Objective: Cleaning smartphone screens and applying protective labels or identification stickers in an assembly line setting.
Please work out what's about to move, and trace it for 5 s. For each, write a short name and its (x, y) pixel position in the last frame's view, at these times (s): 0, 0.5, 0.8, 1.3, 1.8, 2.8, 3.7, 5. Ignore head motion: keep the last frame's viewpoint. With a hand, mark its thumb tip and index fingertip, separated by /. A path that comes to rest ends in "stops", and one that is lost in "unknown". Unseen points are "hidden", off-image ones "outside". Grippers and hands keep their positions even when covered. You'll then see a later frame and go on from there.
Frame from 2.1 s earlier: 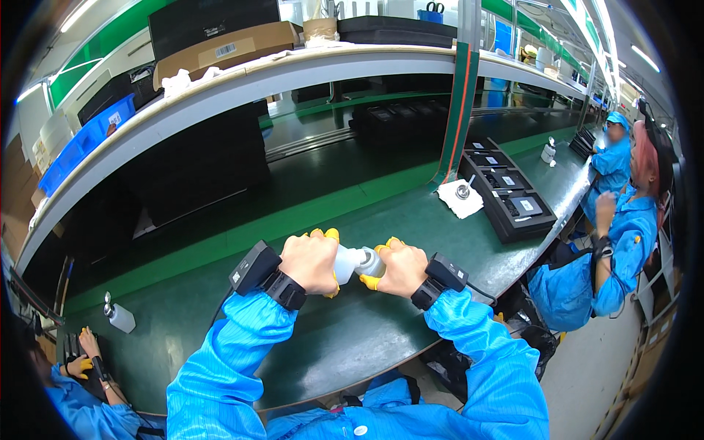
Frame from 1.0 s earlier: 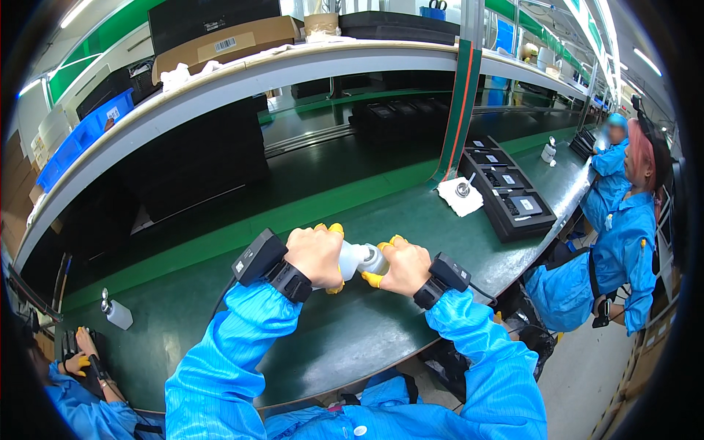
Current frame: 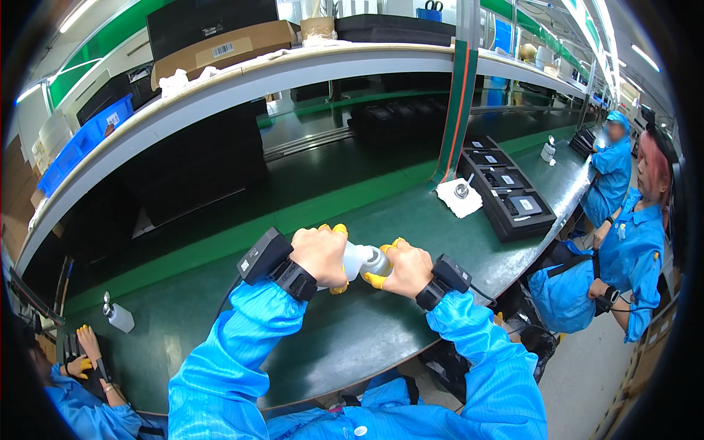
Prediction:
large white plastic bottle with yellow label: (344, 260) (344, 260) (346, 262) (347, 281) (350, 308) (334, 307) (327, 303) (318, 286)
left hand: (333, 278)/(332, 253) (334, 278)/(332, 252) (337, 282)/(333, 255) (360, 299)/(340, 259) (358, 330)/(345, 286) (338, 333)/(337, 284) (331, 338)/(329, 285) (327, 315)/(305, 274)
right hand: (371, 276)/(382, 254) (371, 274)/(384, 254) (374, 274)/(387, 251) (413, 228)/(403, 222) (337, 304)/(328, 255) (354, 279)/(335, 263) (338, 283)/(332, 264) (324, 267)/(331, 252)

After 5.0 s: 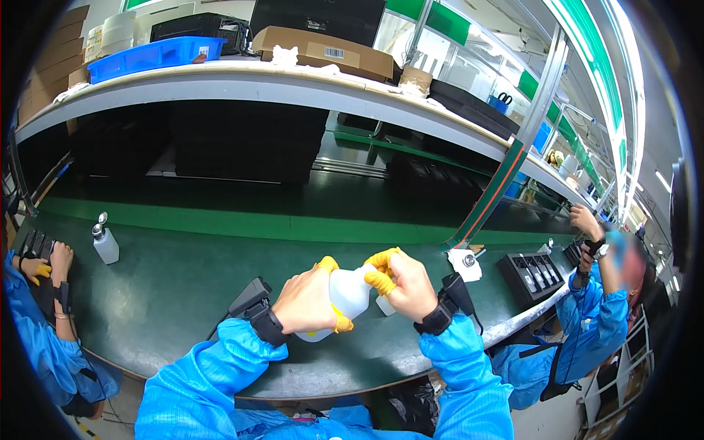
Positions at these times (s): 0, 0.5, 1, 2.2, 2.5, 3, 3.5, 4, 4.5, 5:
large white plastic bottle with yellow label: (339, 297) (281, 200) (230, 29) (235, 41) (235, 41) (235, 41) (235, 41) (235, 41) hidden hidden
small square translucent dispenser bottle: (386, 305) (386, 305) (386, 305) (386, 305) (388, 300) (388, 301) (394, 298) (399, 296) stops
metal pump cap with tube: (469, 261) (469, 261) (469, 261) (469, 261) (469, 261) (476, 257) (439, 270) (428, 268) (398, 279) (396, 274)
left hand: (346, 324)/(334, 281) (298, 228)/(292, 181) (239, 23)/(230, 18) (386, 319)/(378, 273) (389, 321)/(387, 278) (392, 326)/(390, 287) (396, 320)/(395, 284) (404, 317)/(399, 283) stops
right hand: (364, 281)/(370, 269) (394, 281)/(404, 246) (483, 289)/(480, 287) (444, 283)/(450, 266) (463, 275)/(480, 265) (467, 267)/(479, 263) (435, 296)/(435, 276) (445, 286)/(435, 272) (421, 292)/(410, 282) (411, 298)/(408, 276)

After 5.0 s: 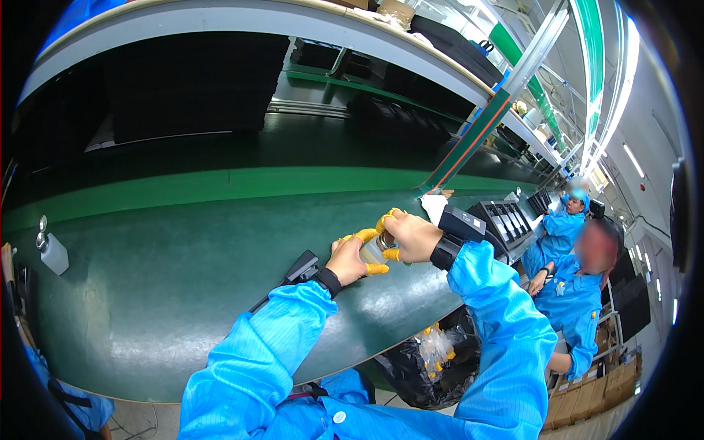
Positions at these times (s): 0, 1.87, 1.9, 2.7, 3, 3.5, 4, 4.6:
right hand: (389, 253)/(384, 229) (384, 253)/(392, 233) (385, 253)/(392, 231) (384, 252)/(394, 237) (379, 247)/(398, 238) (384, 254)/(389, 230) (385, 256)/(389, 231) (384, 252)/(396, 236)

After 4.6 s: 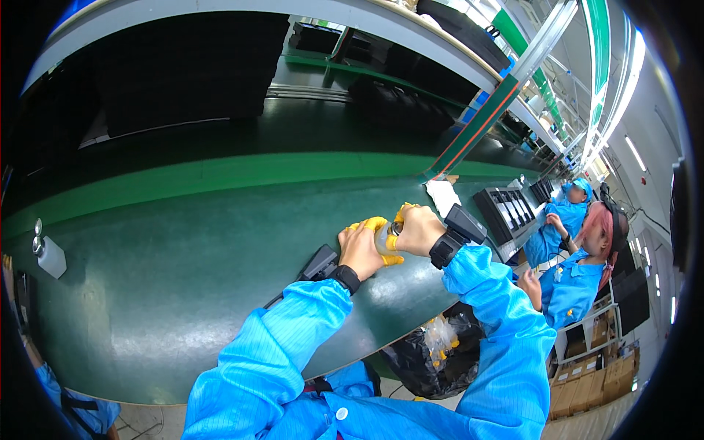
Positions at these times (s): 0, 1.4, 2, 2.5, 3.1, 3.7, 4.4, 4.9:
small square translucent dispenser bottle: (386, 239) (387, 239) (417, 198) stops
metal pump cap with tube: (396, 229) (398, 227) (429, 183) stops
white square wipe: hidden hidden hidden hidden (438, 202) (437, 200) (315, 285) (271, 257)
white square wipe: hidden hidden hidden hidden hidden hidden (334, 301) (282, 266)
left hand: (398, 261)/(380, 223) (397, 261)/(375, 221) (380, 251)/(362, 219) (374, 250)/(366, 230) (379, 252)/(372, 233) (377, 247)/(370, 232) (307, 286)/(308, 272) (249, 249)/(239, 242)
right hand: (389, 240)/(401, 223) (389, 254)/(397, 210) (423, 204)/(427, 183) (426, 206)/(433, 200) (440, 206)/(441, 205) (443, 197)/(444, 199) (338, 263)/(330, 262) (312, 240)/(310, 233)

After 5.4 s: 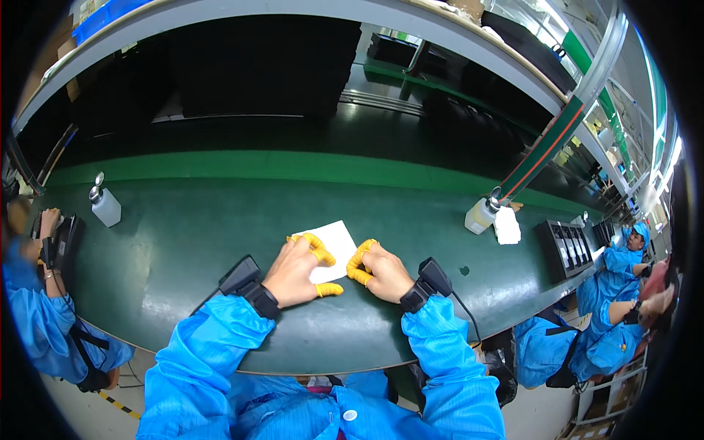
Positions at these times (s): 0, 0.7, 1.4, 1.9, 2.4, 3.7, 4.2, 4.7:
white square wipe: (330, 249) (338, 261) (348, 281) (349, 297) (355, 271) (346, 285) (357, 287) (362, 256)
white square wipe: (333, 242) (346, 317) stops
left hand: (336, 289)/(331, 263) (342, 269)/(339, 256) (323, 253)/(329, 254) (337, 301)/(341, 289) (329, 263)/(328, 250) (336, 282)/(336, 274) (337, 271)/(337, 265) (336, 245)/(340, 234)
right hand: (352, 272)/(352, 266) (347, 280)/(351, 254) (376, 263)/(369, 264) (373, 312)/(368, 307) (383, 273)/(385, 261) (356, 304)/(358, 296) (375, 290)/(378, 281) (400, 261)/(401, 252)

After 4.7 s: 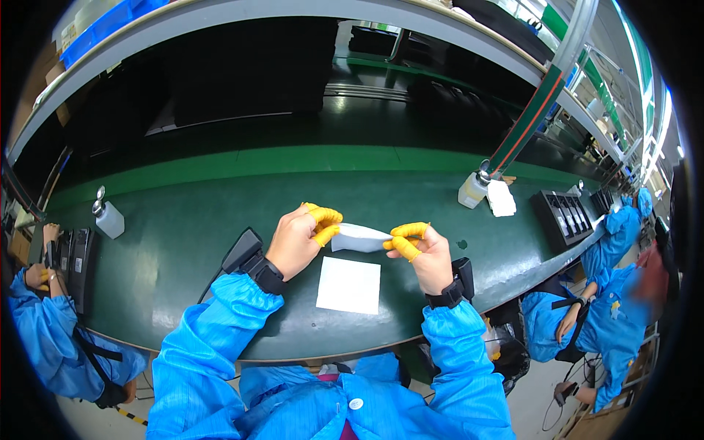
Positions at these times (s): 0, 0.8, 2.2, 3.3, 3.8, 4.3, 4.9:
white square wipe: (359, 238) (349, 275) (349, 277) (349, 281) (349, 282) (349, 285) (345, 314)
left hand: (333, 229)/(336, 218) (320, 285)/(320, 277) (314, 290)/(315, 282) (317, 301)/(321, 294) (316, 302)/(318, 294) (306, 295)/(315, 286) (329, 374)/(329, 341)
right hand: (396, 239)/(396, 231) (380, 296)/(382, 288) (376, 300)/(379, 291) (380, 301)/(383, 292) (378, 305)/(382, 297) (381, 319)/(381, 302) (375, 354)/(375, 330)

